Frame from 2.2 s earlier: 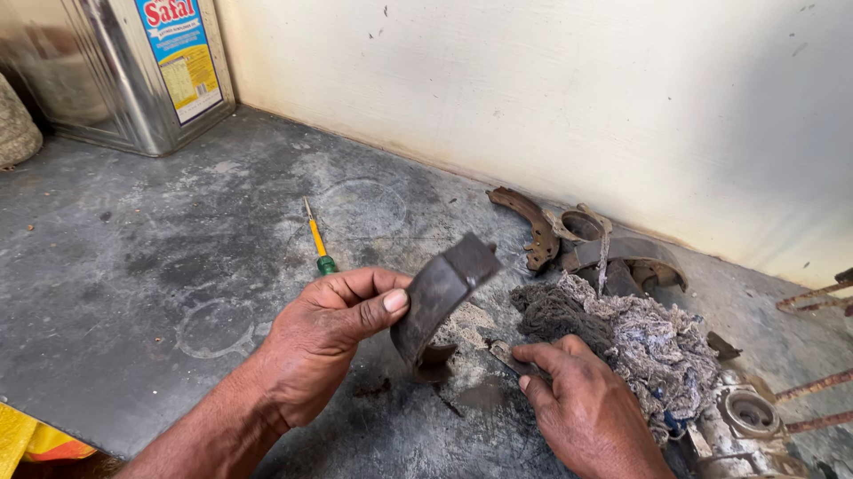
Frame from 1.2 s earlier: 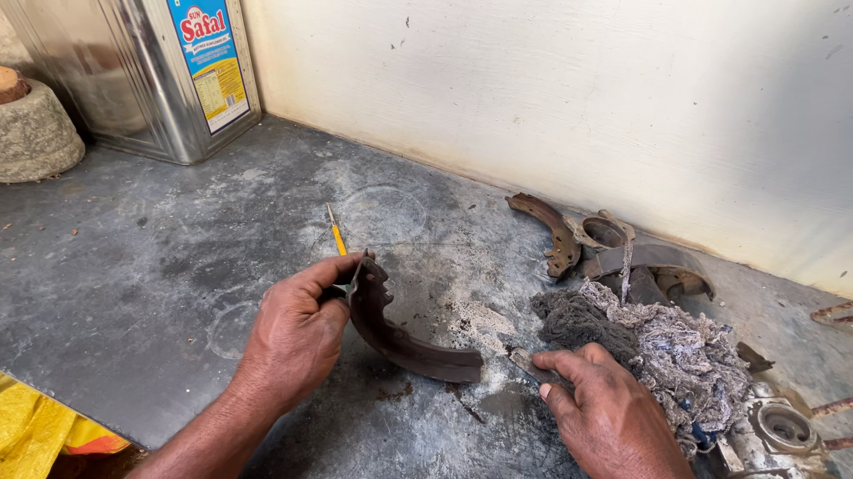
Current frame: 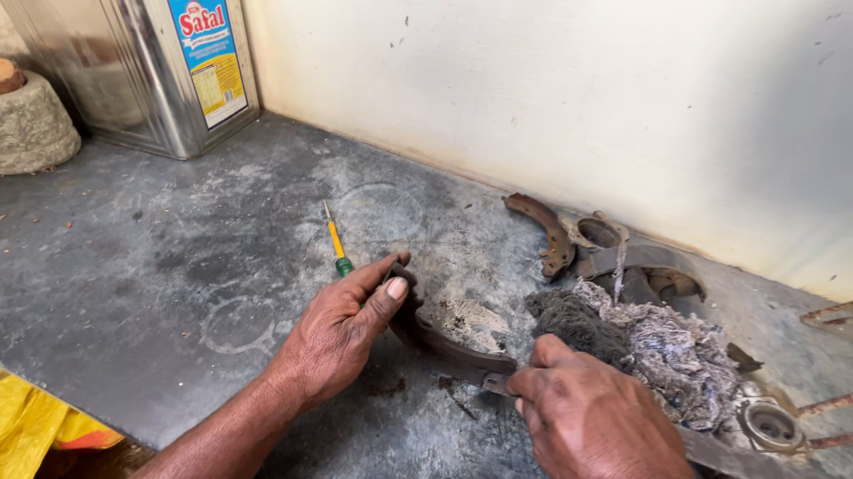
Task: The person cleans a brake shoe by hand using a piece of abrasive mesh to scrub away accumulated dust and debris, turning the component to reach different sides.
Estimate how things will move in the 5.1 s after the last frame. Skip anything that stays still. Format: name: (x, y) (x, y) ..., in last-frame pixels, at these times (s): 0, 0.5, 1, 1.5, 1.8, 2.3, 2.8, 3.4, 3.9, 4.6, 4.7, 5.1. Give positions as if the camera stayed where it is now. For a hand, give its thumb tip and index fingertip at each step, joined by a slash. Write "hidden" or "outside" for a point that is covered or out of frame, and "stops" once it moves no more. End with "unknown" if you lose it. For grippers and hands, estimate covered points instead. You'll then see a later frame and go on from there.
dark curved brake shoe: (437, 349) (440, 349) (453, 352) (465, 351) (470, 352) (473, 360) (454, 358) (452, 359) (454, 357) (479, 338) stops
flat metal scraper blade: (498, 385) (485, 383) (516, 388) (517, 381) (520, 386) (538, 393) (497, 387) (506, 385) (501, 387) (530, 340) (534, 333) (497, 357)
left hand: (404, 280)/(399, 255) (401, 275)/(407, 261) (417, 288)/(418, 268) (420, 282)/(426, 256) (424, 283)/(426, 261) (426, 295)/(429, 274) (422, 301)/(426, 276) (407, 308)/(411, 294) (407, 316)/(413, 299) (465, 410)/(431, 371) (465, 418)/(432, 375) (453, 413)/(428, 367)
right hand: (518, 410)/(513, 399) (506, 405)/(493, 390) (547, 412)/(541, 408) (545, 410)/(540, 403) (556, 408)/(549, 404) (562, 418)/(553, 410) (532, 415)/(518, 409) (523, 406)/(518, 395) (521, 406)/(519, 391) (546, 354)/(540, 339) (546, 347)/(542, 316) (512, 373)/(503, 345)

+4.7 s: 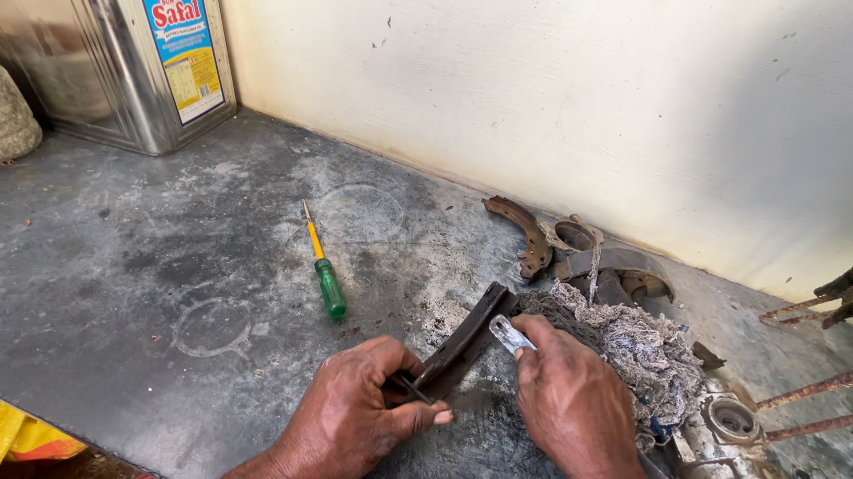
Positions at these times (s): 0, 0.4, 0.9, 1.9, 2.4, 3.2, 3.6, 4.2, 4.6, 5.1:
dark curved brake shoe: (460, 343) (455, 345) (454, 332) (448, 329) (451, 329) (448, 328) (447, 328) (450, 325) stops
flat metal scraper blade: (512, 338) (476, 362) (463, 360) (456, 371) (454, 378) (443, 380) (452, 357) (435, 396) (449, 382) (437, 394)
left hand: (445, 423)/(412, 380) (433, 418)/(408, 373) (417, 414)/(394, 375) (419, 417)/(391, 388) (421, 417)/(395, 385) (416, 416)/(388, 386) (416, 415)/(389, 383) (418, 419)/(399, 386) (415, 418)/(392, 382) (417, 410)/(398, 381)
right hand: (524, 351)/(520, 321) (491, 378)/(482, 349) (484, 373)/(469, 346) (487, 397)/(466, 363) (483, 402)/(465, 365) (484, 409)/(457, 377) (473, 384)/(464, 356) (439, 410)/(432, 373) (476, 409)/(469, 377) (455, 411)/(439, 377)

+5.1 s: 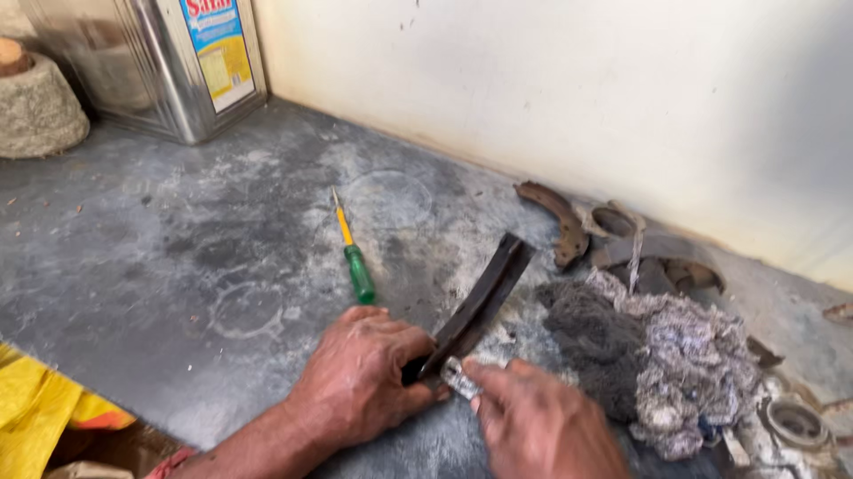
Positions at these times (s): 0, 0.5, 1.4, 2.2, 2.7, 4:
dark curved brake shoe: (477, 307) (473, 309) (454, 327) (447, 340) (452, 335) (452, 336)
flat metal scraper blade: (460, 379) (474, 352) (479, 343) (504, 333) (476, 354) (458, 369)
left hand: (440, 395)/(420, 365) (439, 394)/(412, 365) (429, 375)/(406, 341) (422, 353)/(407, 313) (438, 364)/(422, 324) (433, 380)/(423, 332)
right hand: (478, 397)/(462, 363) (497, 373)/(489, 342) (499, 368)/(493, 332) (509, 353)/(510, 318) (490, 375)/(484, 342) (472, 386)/(467, 364)

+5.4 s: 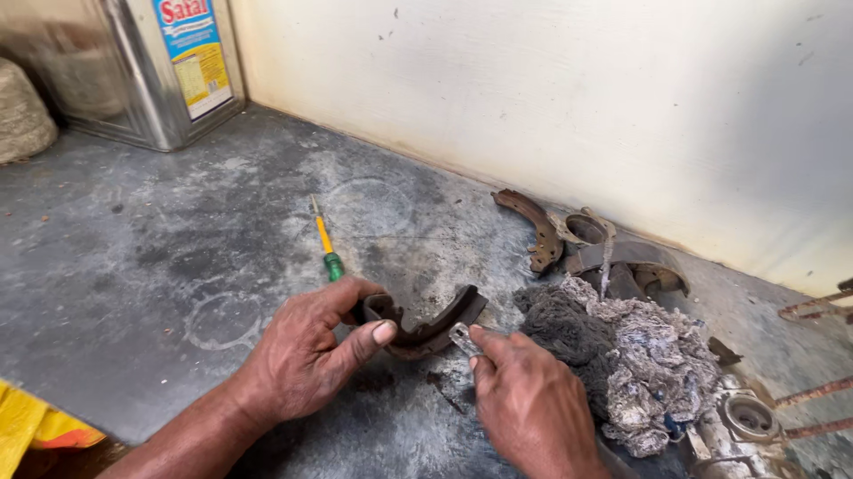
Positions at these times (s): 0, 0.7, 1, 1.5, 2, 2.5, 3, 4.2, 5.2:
dark curved brake shoe: (420, 342) (418, 343) (429, 339) (453, 329) (456, 316) (449, 327) (439, 342) (433, 339) (440, 334)
flat metal scraper blade: (467, 342) (460, 356) (489, 336) (484, 330) (465, 346) (478, 333) (447, 369) (448, 382) (473, 337)
left hand: (391, 329)/(380, 306) (395, 331)/(398, 283) (419, 330)/(422, 287) (447, 322)/(449, 282) (447, 317)/(447, 285) (439, 318)/(435, 294) (424, 317)/(422, 293) (421, 329)/(418, 301) (424, 322)/(423, 301)
right hand: (480, 365)/(477, 326) (470, 375)/(467, 336) (497, 363)/(503, 328) (498, 348)/(495, 317) (485, 367)/(482, 347) (487, 344)/(486, 320) (462, 384)/(459, 358) (459, 397)/(453, 361) (501, 358)/(488, 339)

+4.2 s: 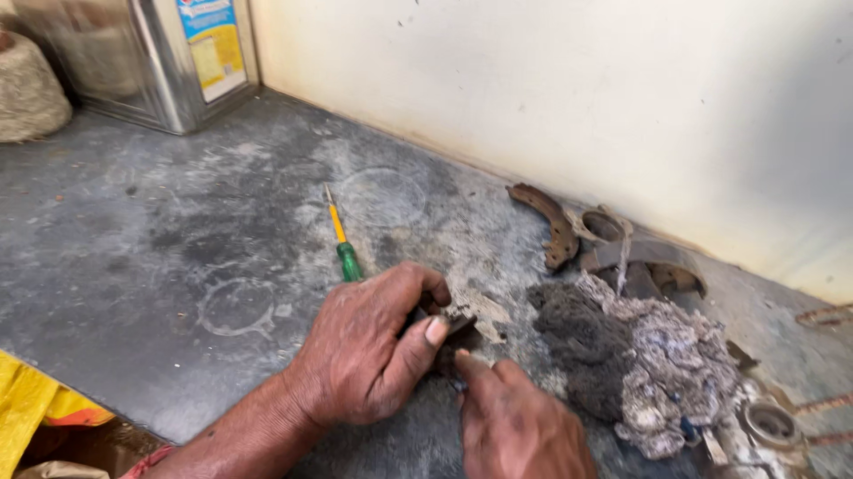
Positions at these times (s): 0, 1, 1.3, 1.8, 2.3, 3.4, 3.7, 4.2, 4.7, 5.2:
flat metal scraper blade: (457, 378) (482, 333) (472, 334) (641, 437) hidden (600, 445) (608, 450) (616, 468) (606, 477) (606, 434)
left hand: (439, 325)/(435, 296) (443, 318)/(439, 296) (453, 318)/(446, 295) (456, 307)/(445, 290) (450, 311)/(444, 291) (442, 321)/(436, 293) (441, 322)/(436, 299) (440, 328)/(437, 300) (443, 333)/(439, 299) (447, 329)/(443, 299)
right hand: (468, 393)/(462, 357) (511, 356)/(497, 336) (504, 358)/(481, 333) (497, 361)/(472, 333) (483, 360)/(445, 355) (463, 378)/(444, 362) (456, 380)/(436, 362) (456, 381)/(443, 359) (452, 385)/(446, 373) (469, 375)/(454, 365)

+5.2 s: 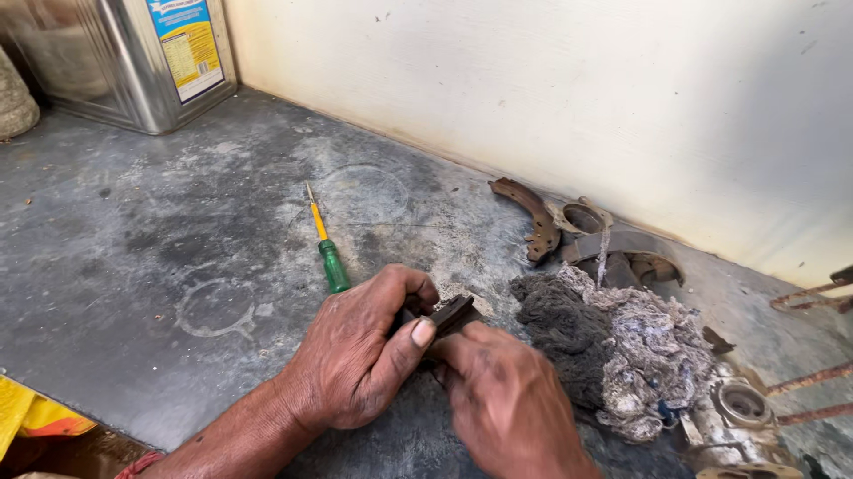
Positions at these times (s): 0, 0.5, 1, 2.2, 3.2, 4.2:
flat metal scraper blade: (586, 420) (583, 412) (590, 415) (592, 459) (485, 337) (476, 335)
right hand: (454, 368)/(439, 359) (451, 365)/(439, 352) (451, 366)/(436, 353) (449, 369)/(444, 361) (481, 347)/(489, 321) (485, 345)/(477, 322)

